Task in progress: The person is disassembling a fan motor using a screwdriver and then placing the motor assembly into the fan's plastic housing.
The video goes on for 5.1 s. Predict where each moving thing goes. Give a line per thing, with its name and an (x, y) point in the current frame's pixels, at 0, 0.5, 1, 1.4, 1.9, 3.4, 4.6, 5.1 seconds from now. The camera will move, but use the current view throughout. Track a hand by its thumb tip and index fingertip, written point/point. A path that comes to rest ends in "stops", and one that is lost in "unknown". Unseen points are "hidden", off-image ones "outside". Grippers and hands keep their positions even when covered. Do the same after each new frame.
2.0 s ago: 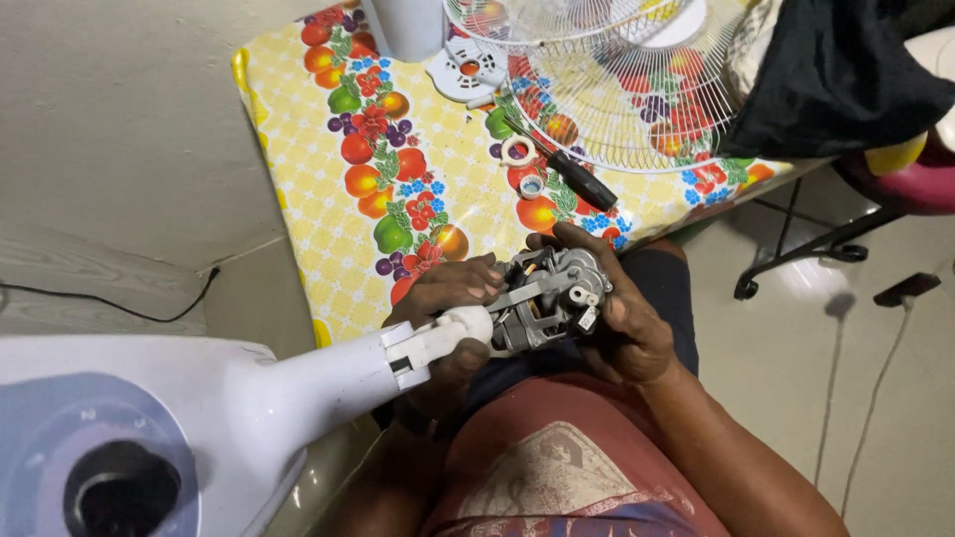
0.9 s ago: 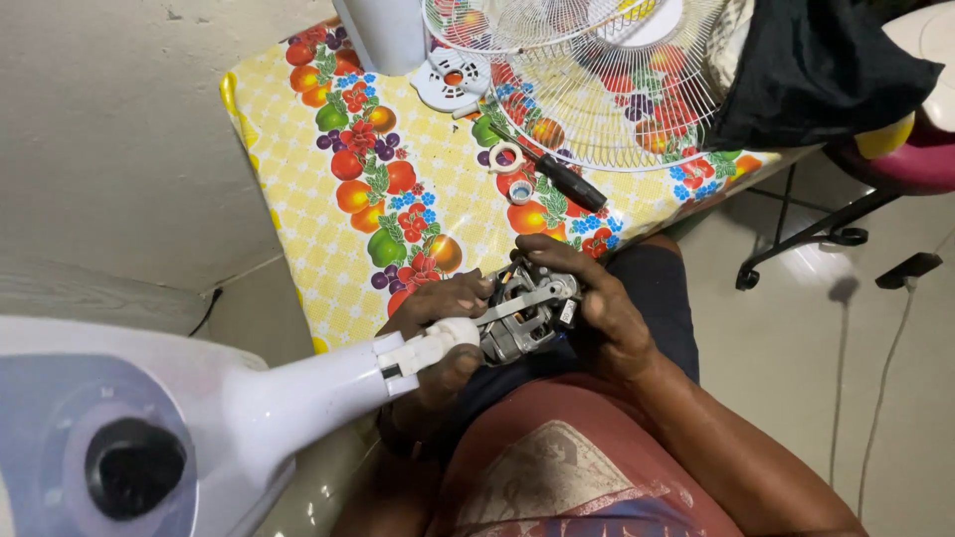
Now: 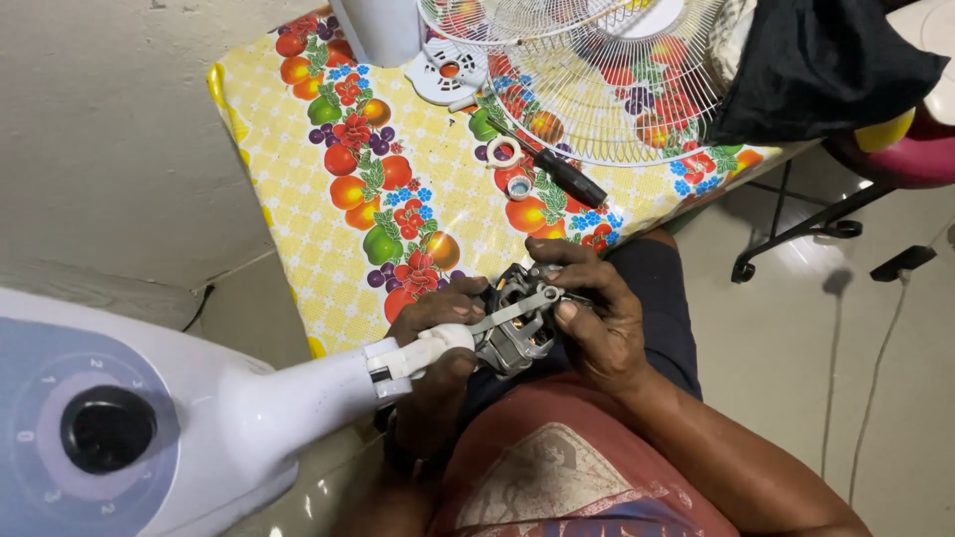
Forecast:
white fan base with speed dial and neck: (146, 418) (158, 407) (170, 413) (185, 415) (207, 421) (166, 385) (170, 398) (178, 371)
grey metal fan motor: (519, 319) (535, 325) (546, 331) (554, 327) (555, 323) (539, 313) (536, 324) (540, 324)
left hand: (471, 359)/(463, 320) (479, 361)/(478, 320) (478, 360)/(481, 326) (492, 367)/(497, 325) (510, 365)/(507, 326) (485, 345)/(466, 307) (473, 367)/(461, 295) (479, 376)/(460, 318)
right hand: (561, 307)/(553, 282) (552, 312)/(557, 282) (572, 318)/(559, 282) (576, 316)/(581, 297) (583, 308)/(582, 293) (617, 269)/(558, 239) (594, 339)/(537, 272) (596, 310)/(527, 269)

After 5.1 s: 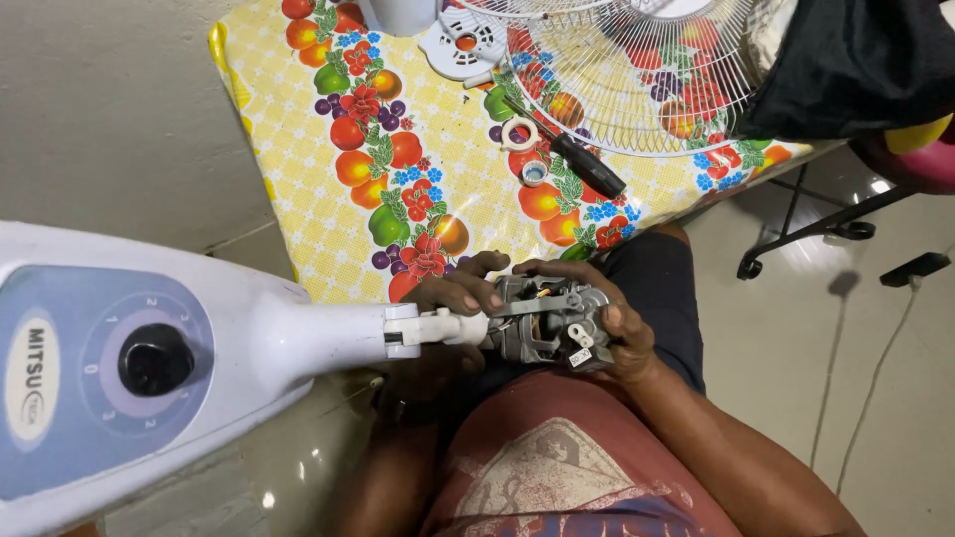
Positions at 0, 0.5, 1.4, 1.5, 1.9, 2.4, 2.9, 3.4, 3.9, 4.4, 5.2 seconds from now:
white fan base with speed dial and neck: (172, 355) (158, 412) (131, 370) (125, 354) (125, 367) (131, 378) (134, 362) (134, 296) (127, 297) (124, 287) (129, 233)
grey metal fan motor: (552, 321) (548, 320) (542, 312) (537, 319) (538, 317) (544, 311) (556, 318) (549, 332) (549, 334) (552, 343) (541, 316)
left hand: (485, 370)/(468, 310) (460, 339)/(459, 274) (444, 387)/(476, 332) (437, 379)/(478, 334) (447, 375)/(491, 346) (444, 397)/(497, 346) (455, 385)/(511, 347) (445, 367)/(482, 353) (434, 365)/(482, 356) (443, 381)/(483, 366) (424, 341)/(468, 300)
right hand: (613, 311)/(542, 262) (612, 336)/(548, 269) (623, 262)/(564, 309) (611, 258)/(554, 319) (604, 255)/(553, 285) (631, 241)/(526, 219) (636, 262)/(536, 241) (621, 276)/(536, 263) (642, 312)/(544, 267) (649, 341)/(552, 268) (638, 297)/(564, 244)

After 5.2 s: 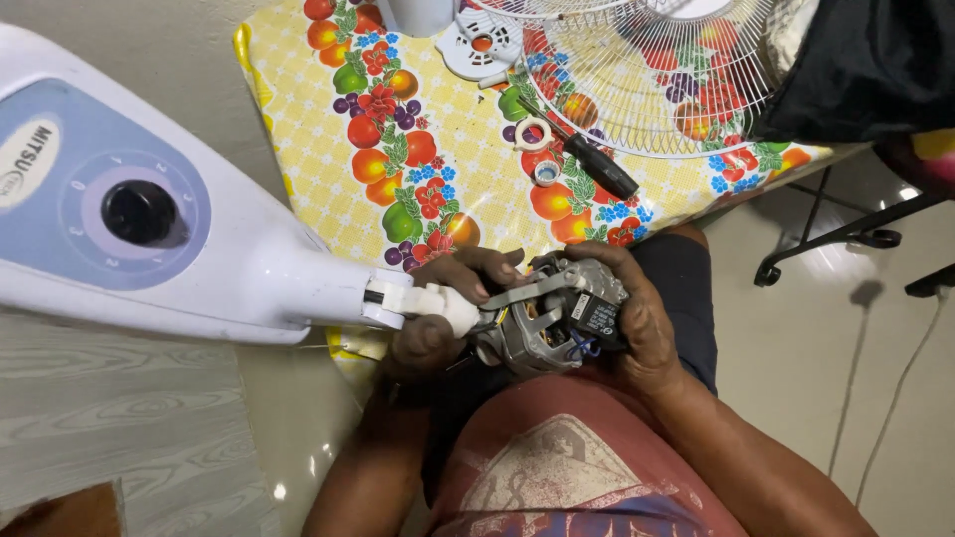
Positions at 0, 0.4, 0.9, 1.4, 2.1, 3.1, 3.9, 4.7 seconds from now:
white fan base with speed dial and neck: (157, 224) (150, 218) (151, 176) (211, 157) (295, 186) (311, 181) (316, 188) (299, 183)
grey metal fan motor: (549, 315) (541, 326) (499, 289) (469, 248) (482, 251) stops
left hand: (433, 336)/(477, 298) (442, 358)/(495, 279) (431, 293)/(452, 261) (438, 257)/(440, 230) (454, 260)/(449, 243) (454, 264)/(449, 243) (460, 264)/(454, 243) (456, 260)/(446, 239)
right hand: (646, 298)/(575, 245) (633, 325)/(560, 263) (553, 304)/(530, 238) (511, 253)/(503, 215) (517, 235)/(514, 219) (515, 233)/(503, 215) (515, 228)/(507, 219) (529, 167)/(526, 159)

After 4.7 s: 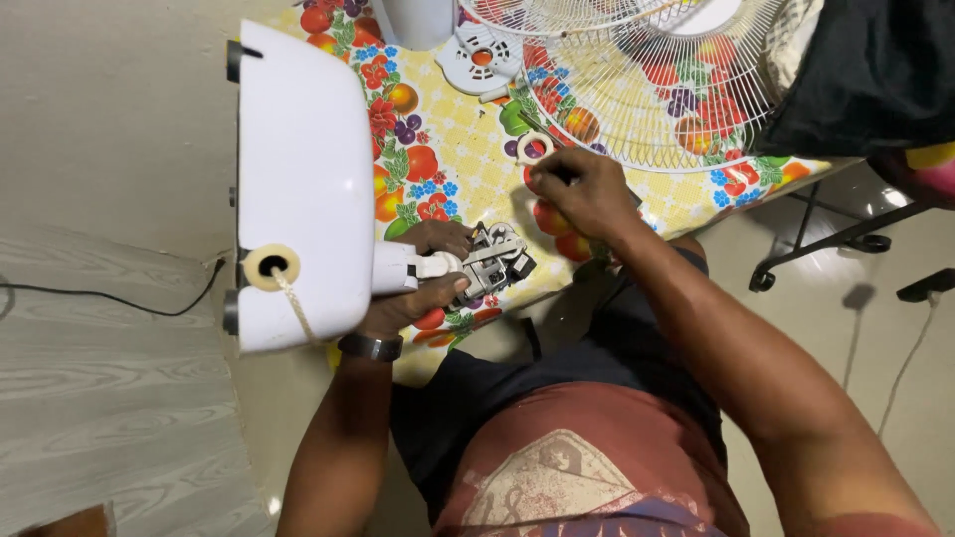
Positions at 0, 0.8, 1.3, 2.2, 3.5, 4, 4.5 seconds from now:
white fan base with speed dial and neck: (309, 201) (286, 203) (290, 180) (280, 170) (288, 176) stops
small screw: (480, 113) hidden hidden (607, 245) (512, 240) stops
right hand: (537, 179)/(534, 171) (485, 105)/(491, 110) (558, 173)/(561, 158) (613, 248)/(617, 232) (521, 236)/(513, 232) (518, 245)/(513, 239) (519, 244)/(513, 238)

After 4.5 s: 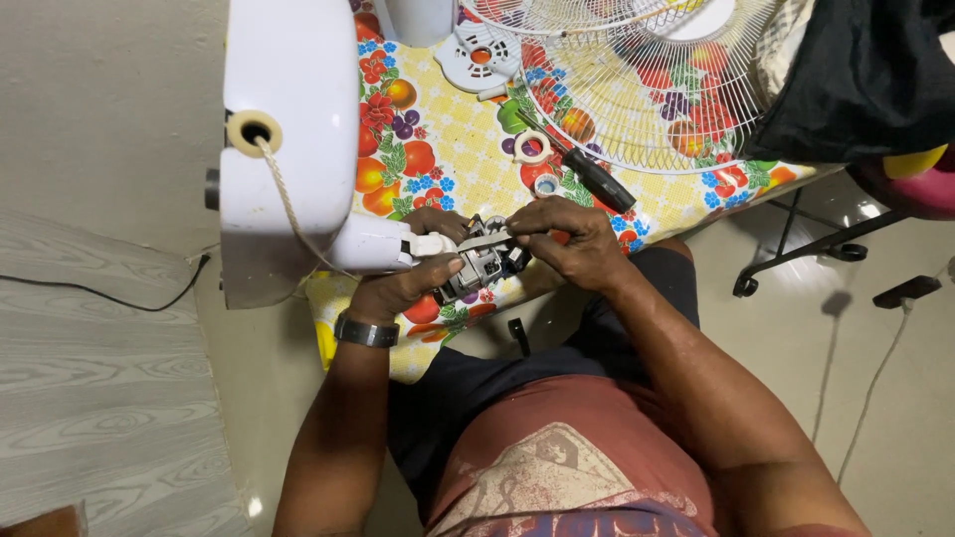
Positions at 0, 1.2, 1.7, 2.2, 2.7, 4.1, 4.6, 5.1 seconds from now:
white fan base with speed dial and neck: (294, 157) (290, 158) (285, 160) (266, 154) (256, 151) (293, 161) stops
black-handled screwdriver: (583, 169) (583, 169) (583, 169) (583, 169) (583, 169) (610, 119) (662, 137) (616, 135)
right hand: (517, 236)/(512, 230) (514, 229)/(512, 222) (508, 232)/(512, 224) (511, 226)/(506, 222) (505, 232)/(513, 222) (649, 134)/(655, 110) (706, 86)/(733, 37) (647, 95)/(666, 45)

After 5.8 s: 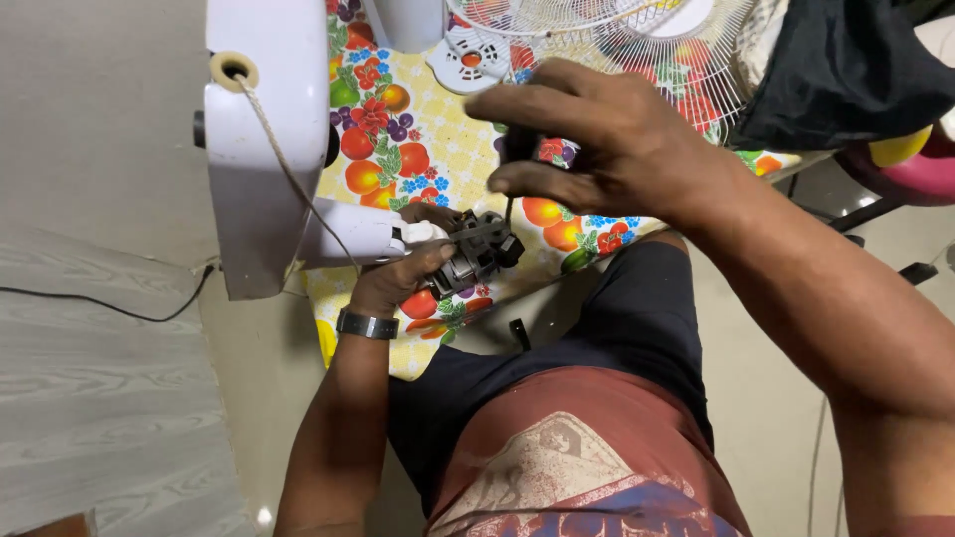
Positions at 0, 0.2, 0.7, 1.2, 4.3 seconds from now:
white fan base with speed dial and neck: (273, 149) (276, 145) (287, 145) (292, 149) (294, 158)
black-handled screwdriver: (516, 155) (508, 157) (509, 151) (496, 144) (495, 149)
left hand: (442, 264)/(455, 247) (425, 251)/(448, 240) (435, 249)/(455, 242) (453, 246)/(446, 228) (433, 253)/(454, 240)
right hand: (497, 186)/(475, 105) (495, 148)/(461, 98) (496, 145)/(476, 83) (463, 132)/(453, 70) (481, 162)/(456, 66)

